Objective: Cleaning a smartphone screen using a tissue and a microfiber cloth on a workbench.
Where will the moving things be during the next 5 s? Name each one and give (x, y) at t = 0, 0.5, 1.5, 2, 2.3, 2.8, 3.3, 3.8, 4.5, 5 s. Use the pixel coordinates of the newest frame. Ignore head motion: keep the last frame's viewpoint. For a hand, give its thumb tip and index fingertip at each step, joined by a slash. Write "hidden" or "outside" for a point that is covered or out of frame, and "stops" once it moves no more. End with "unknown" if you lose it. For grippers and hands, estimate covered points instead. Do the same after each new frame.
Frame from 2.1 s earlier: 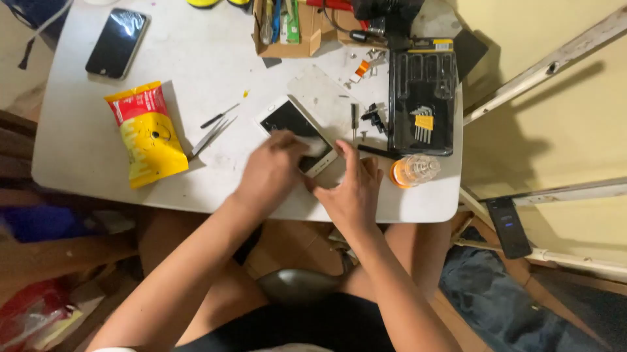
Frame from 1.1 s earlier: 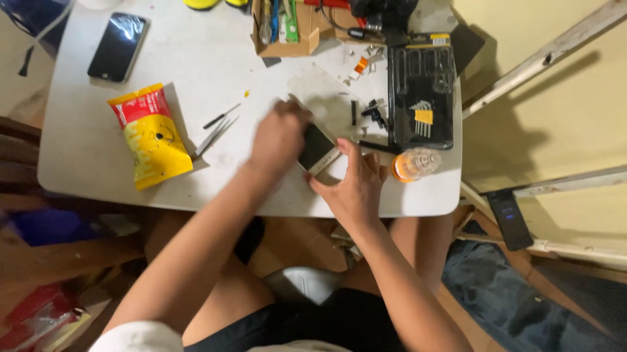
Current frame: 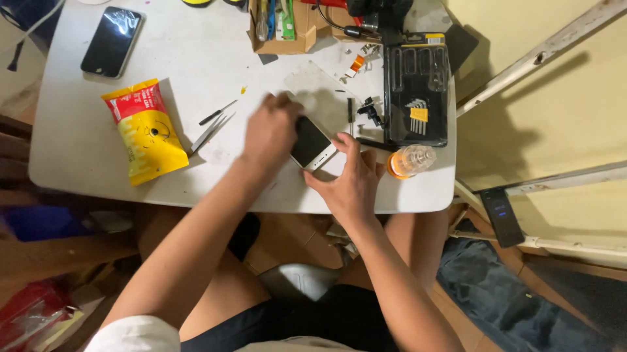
crumpled white tissue: (311, 145) (304, 146) (277, 122) (284, 130) (281, 132) (288, 136) (294, 145) (302, 148) (292, 135) (306, 135)
left hand: (292, 120)/(300, 113) (287, 152)/(299, 152) (261, 139)/(272, 133) (268, 147)/(279, 138) (267, 153)/(279, 144) (278, 160)/(287, 145) (286, 166)/(292, 151) (294, 168)/(303, 159) (277, 153)/(288, 142) (290, 141)/(305, 131)

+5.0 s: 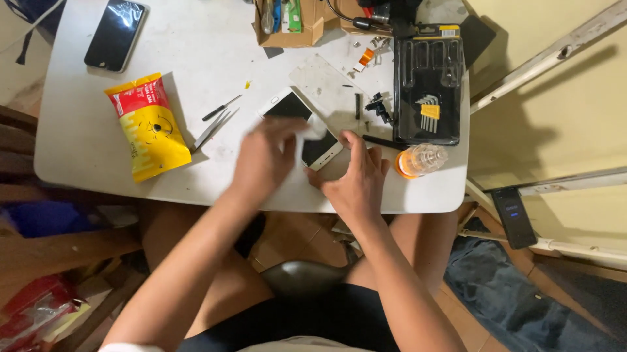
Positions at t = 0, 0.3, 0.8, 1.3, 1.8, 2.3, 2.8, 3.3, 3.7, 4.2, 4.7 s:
crumpled white tissue: (310, 131) (289, 129) (302, 127) (307, 128) (290, 116) (299, 128) (305, 138) (314, 138) (307, 154) (296, 154) (314, 161)
left hand: (293, 137)/(309, 128) (270, 130)/(282, 125) (277, 118)/(292, 117) (287, 117)/(301, 117) (264, 106)/(281, 106) (273, 134)/(287, 122) (286, 131)/(303, 134) (296, 134)/(308, 138) (288, 153)/(305, 153) (275, 146)/(295, 139) (298, 157)/(315, 149)

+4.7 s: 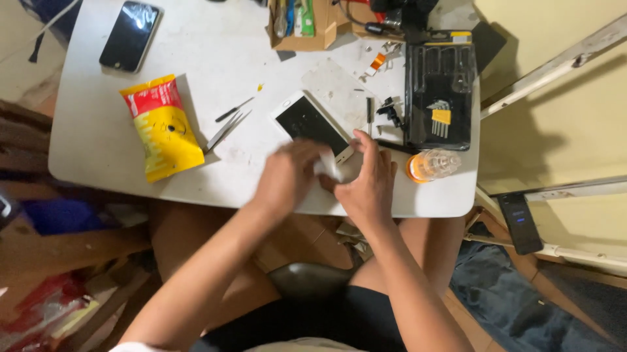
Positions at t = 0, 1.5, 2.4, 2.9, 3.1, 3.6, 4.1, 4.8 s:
white smartphone: (312, 130) (308, 135) (296, 141) stops
crumpled white tissue: (327, 165) (330, 173) (284, 139) (267, 135) (273, 137) (280, 139) (296, 146) (295, 135)
left hand: (311, 160)/(328, 153) (315, 168)/(322, 163) (274, 145)/(271, 136) (256, 138)/(253, 123) (263, 140)/(263, 128) (275, 146)/(275, 137) (293, 158)/(290, 148) (295, 147)/(295, 140)
right hand: (321, 180)/(354, 134) (316, 184)/(346, 144) (309, 173)/(309, 173) (338, 172)/(338, 172) (352, 164)/(347, 161) (324, 174)/(315, 175) (323, 187)/(339, 140) (321, 183)/(346, 130)

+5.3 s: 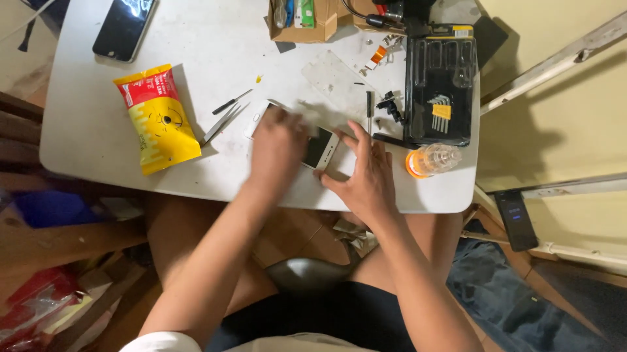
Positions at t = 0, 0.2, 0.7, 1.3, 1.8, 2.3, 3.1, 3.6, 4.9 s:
crumpled white tissue: (307, 127) (329, 150) (335, 151) (312, 127) (280, 126) (285, 114) (319, 154) (330, 145) (294, 143)
left hand: (301, 130)/(300, 129) (326, 163)/(324, 158) (333, 164)/(330, 160) (308, 140)/(309, 132) (280, 134)/(282, 124) (280, 116)/(277, 108) (329, 158)/(325, 153) (333, 154)/(325, 149) (293, 154)/(297, 147)
right hand: (323, 177)/(349, 121) (339, 180)/(352, 120) (348, 179)/(354, 117) (313, 171)/(339, 131) (326, 168)/(331, 153) (312, 174)/(339, 121) (326, 167)/(343, 120) (330, 170)/(343, 120) (314, 175)/(330, 132)

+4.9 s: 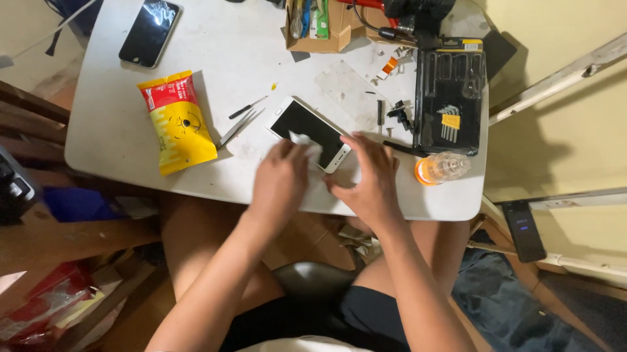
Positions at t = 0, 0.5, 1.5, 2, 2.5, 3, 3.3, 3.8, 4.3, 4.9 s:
crumpled white tissue: (307, 148) (317, 144) (342, 139) (269, 152) (261, 147) (313, 130) hidden hidden hidden hidden
left hand: (305, 159)/(309, 152) (316, 158)/(318, 156) (337, 139)/(336, 135) (265, 148)/(267, 131) (266, 154)/(262, 141) (316, 135)/(311, 121) (333, 133)/(336, 137) (337, 154)/(338, 160) (322, 134)/(322, 138) (340, 156)/(339, 160)
right hand: (325, 180)/(342, 138) (334, 181)/(352, 132) (371, 158)/(366, 146) (326, 176)/(338, 135) (319, 177)/(340, 144) (322, 175)/(343, 139) (320, 175)/(356, 133) (336, 176)/(361, 128) (321, 179)/(360, 130) (332, 178)/(357, 132)

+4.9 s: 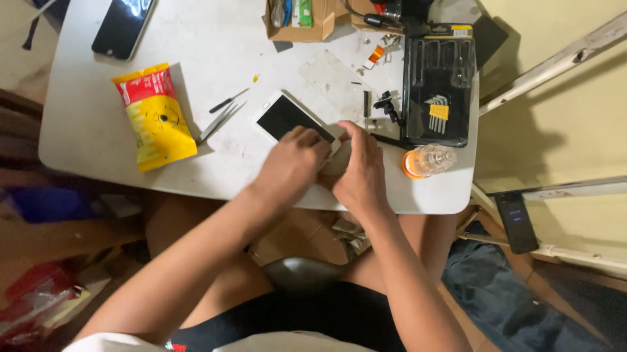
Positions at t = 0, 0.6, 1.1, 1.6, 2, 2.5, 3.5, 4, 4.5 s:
crumpled white tissue: hidden hidden (304, 173) (281, 142) hidden hidden (273, 134) (298, 149) (323, 165)
left hand: (325, 151)/(324, 156) (317, 138)/(322, 142) (302, 157)/(308, 159) (282, 146)/(275, 125) (315, 147)/(320, 151) (310, 124)/(306, 129) (269, 139)/(270, 136) (326, 164)/(329, 161) (317, 165)/(321, 165)
right hand: (318, 174)/(341, 126) (306, 176)/(340, 130) (304, 172)/(329, 131) (311, 175)/(328, 142) (307, 174)/(338, 136) (302, 173)/(340, 136) (306, 176)/(332, 129) (308, 178)/(337, 124) (329, 168)/(331, 135)

